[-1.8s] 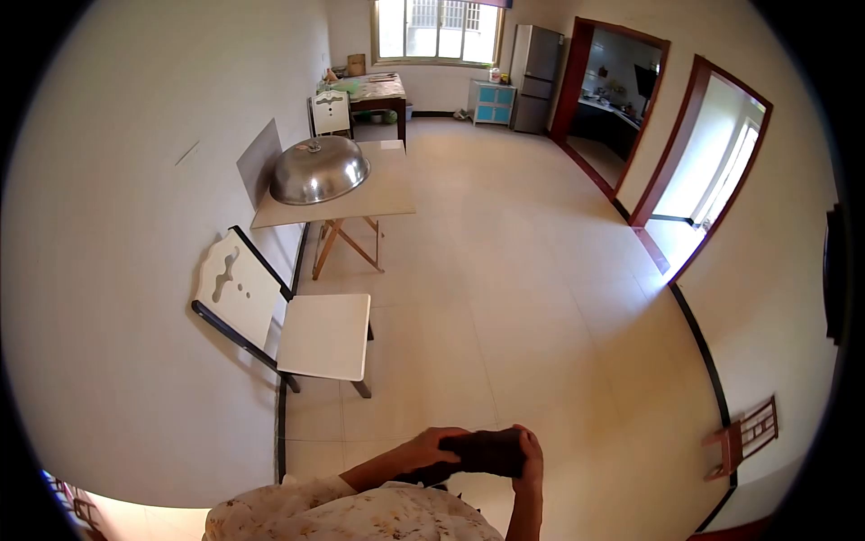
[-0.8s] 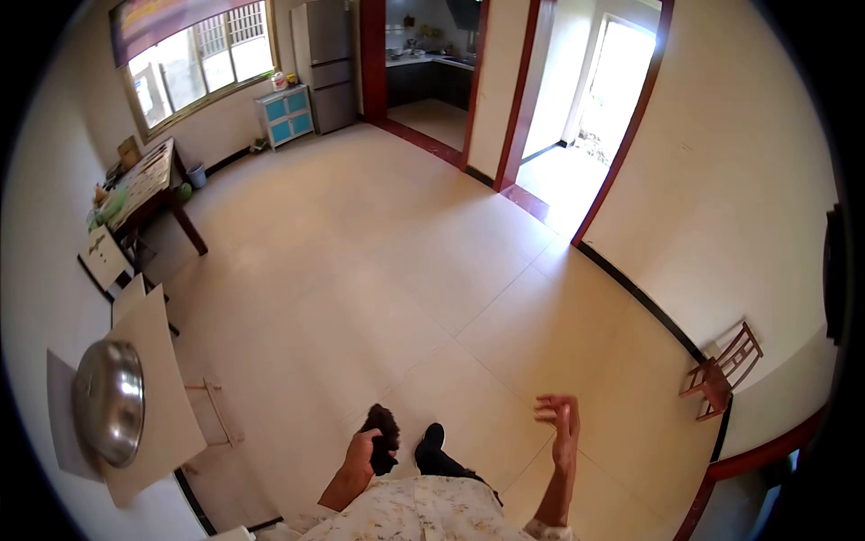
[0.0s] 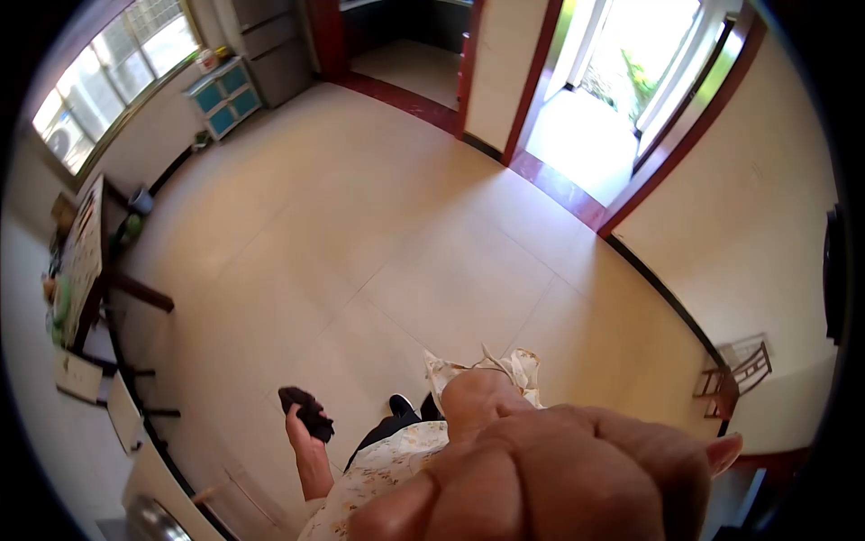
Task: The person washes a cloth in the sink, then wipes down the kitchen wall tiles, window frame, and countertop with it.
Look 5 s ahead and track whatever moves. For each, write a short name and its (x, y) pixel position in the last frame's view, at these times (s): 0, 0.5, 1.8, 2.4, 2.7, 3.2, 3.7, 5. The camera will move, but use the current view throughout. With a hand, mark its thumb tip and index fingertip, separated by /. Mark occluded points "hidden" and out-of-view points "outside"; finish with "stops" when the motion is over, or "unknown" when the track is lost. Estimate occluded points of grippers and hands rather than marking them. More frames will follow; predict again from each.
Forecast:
dark brown cleaning cloth: (308, 413) (332, 191) (334, 54) (337, 30) (360, 24) outside outside outside
left hand: (299, 404)/(305, 400) (330, 183)/(335, 181) (333, 52)/(335, 53) (337, 28)/(340, 30) (361, 22)/(363, 24) outside outside outside
right hand: (713, 502)/outside (493, 19)/(446, 14) outside (431, 87)/(430, 90) (412, 75)/(417, 81) (416, 0)/(421, 4) outside outside

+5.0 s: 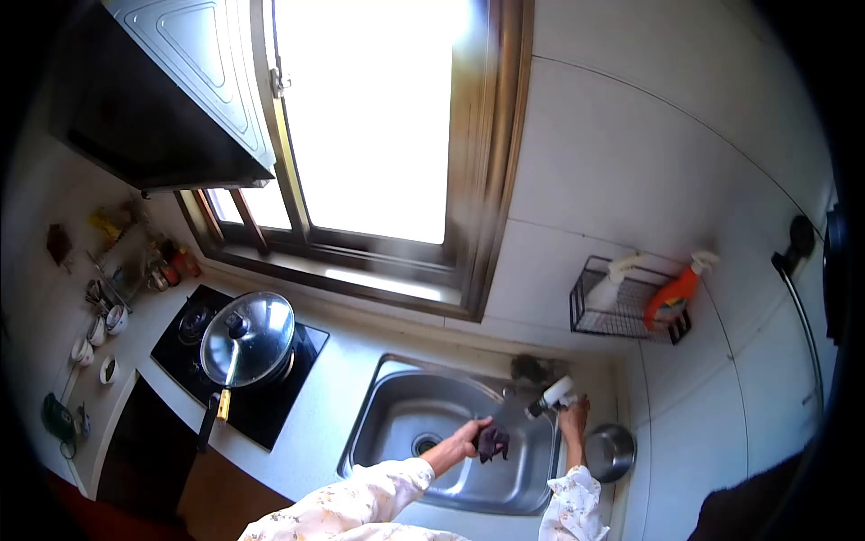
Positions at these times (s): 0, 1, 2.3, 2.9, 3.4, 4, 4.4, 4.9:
dark brown cleaning cloth: (493, 442) (517, 434) (504, 426) (498, 442) (498, 428) (492, 448) (492, 433) (490, 451)
left hand: (490, 417)/(500, 426) (521, 423)/(522, 424) (507, 412)/(508, 425) (505, 416)/(510, 424) (498, 413)/(504, 423) (499, 426)/(505, 434) (485, 420)/(495, 425) (493, 428)/(500, 435)
right hand: (564, 403)/(586, 391) (538, 423)/(529, 418) (481, 431)/(488, 435) (504, 434)/(497, 437) (505, 425)/(506, 426) (503, 432)/(500, 438) stops

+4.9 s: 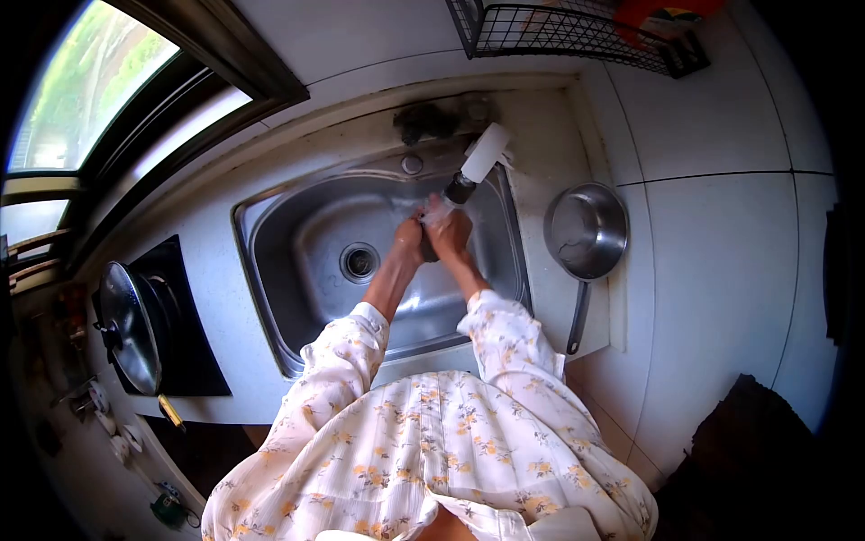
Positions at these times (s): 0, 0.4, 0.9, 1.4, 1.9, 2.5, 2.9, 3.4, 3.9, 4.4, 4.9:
dark brown cleaning cloth: (428, 243) (421, 226) (436, 234) (427, 229) (441, 225) (436, 241) (415, 286) (431, 276) (431, 280) (418, 307) (407, 303)
left hand: (418, 204)/(434, 210) (393, 201)/(417, 204) (422, 202)/(436, 214) (422, 207)/(440, 213) (421, 197)/(437, 203) (425, 211)/(438, 218) (387, 247)/(430, 263) (408, 262)/(431, 283) (435, 282)/(421, 277) (415, 292)/(399, 305) (383, 291)/(417, 297)
right hand: (425, 206)/(433, 213) (420, 229)/(430, 217) (441, 200)/(441, 207) (406, 241)/(415, 230) (442, 196)/(439, 204) (435, 212)/(437, 213) (400, 271)/(410, 271) (433, 260)/(424, 255) (440, 246)/(428, 264) (496, 171)/(506, 170) (481, 236)/(473, 221)

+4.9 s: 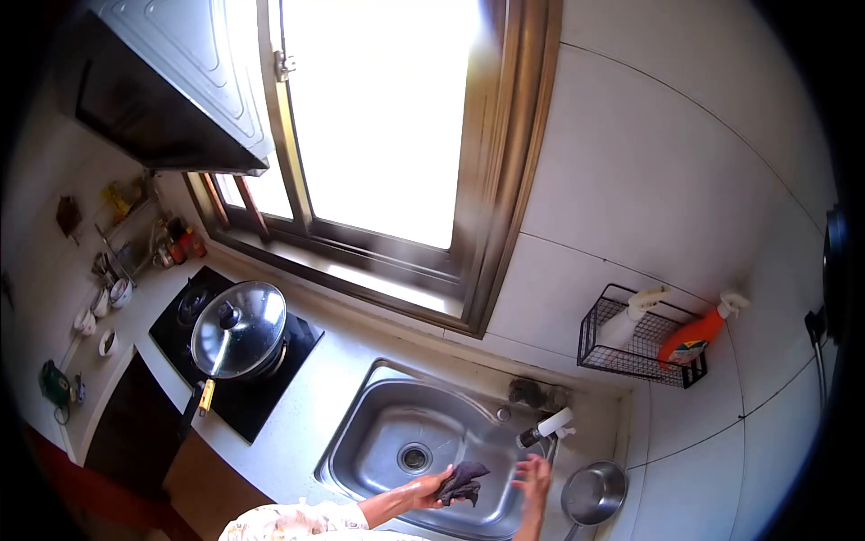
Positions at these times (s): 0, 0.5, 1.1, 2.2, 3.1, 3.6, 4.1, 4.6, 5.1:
dark brown cleaning cloth: (462, 483) (497, 481) (472, 489) (473, 455) (475, 475) (523, 524) outside (654, 465) (753, 447)
left hand: (453, 466)/(470, 483) (489, 480)/(487, 484) (470, 498)/(460, 498) (479, 467)/(483, 458) (474, 456)/(473, 456) outside/(544, 532) (485, 510)/(488, 495) (497, 489)/(497, 479) (497, 465)/(496, 461)
right hand: (538, 460)/(532, 455) (504, 476)/(500, 462) (478, 471)/(472, 471) (482, 487)/(512, 465) (529, 481)/(512, 471) (520, 515)/(520, 508) outside/(664, 531) (649, 479)/(655, 467) (745, 443)/(743, 452)

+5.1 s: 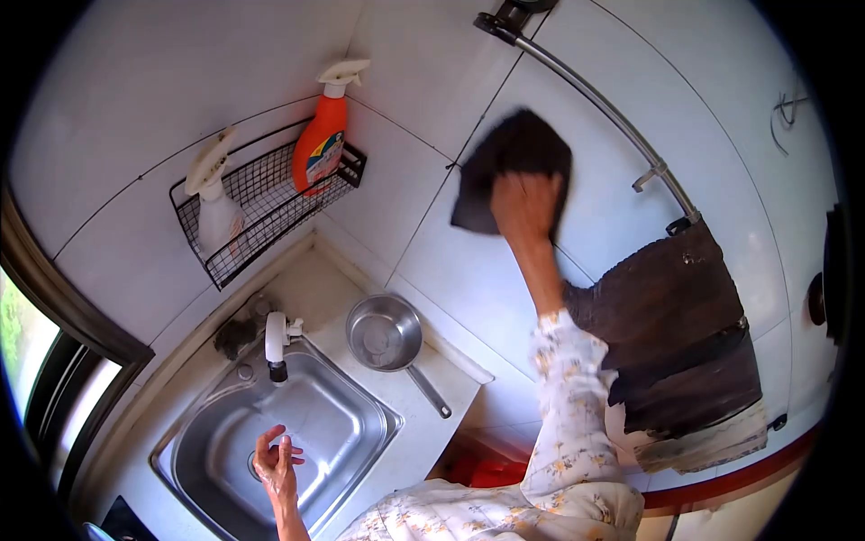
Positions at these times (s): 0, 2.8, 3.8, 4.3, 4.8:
dark brown cleaning cloth: (514, 169) outside hidden hidden outside
left hand: (286, 435)/(281, 430) (174, 479)/(175, 474) unknown

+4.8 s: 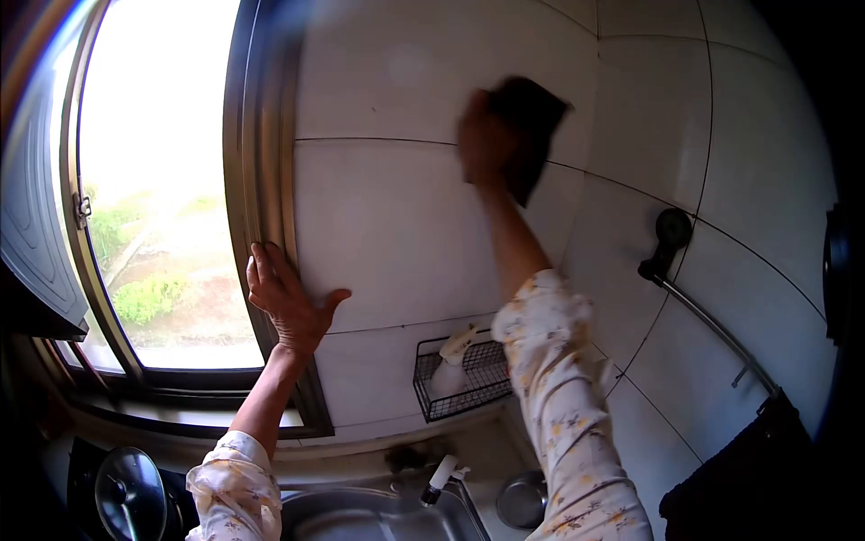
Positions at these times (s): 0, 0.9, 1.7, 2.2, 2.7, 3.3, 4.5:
dark brown cleaning cloth: (524, 133) (573, 139) (578, 157) (555, 223) (519, 179) (361, 329) (487, 184)
left hand: (351, 290)/(270, 246) (353, 288)/(278, 249) (353, 288)/(279, 248) (347, 289)/(267, 249) (346, 292)/(271, 252) (306, 288)/(267, 249) (308, 296)/(273, 253)
right hand: (460, 102)/(471, 97) (560, 150)/(566, 143) (555, 156)/(558, 161) (528, 213)/(535, 194) (470, 178)/(489, 160) (336, 331)/(347, 307) (457, 134)/(468, 145)

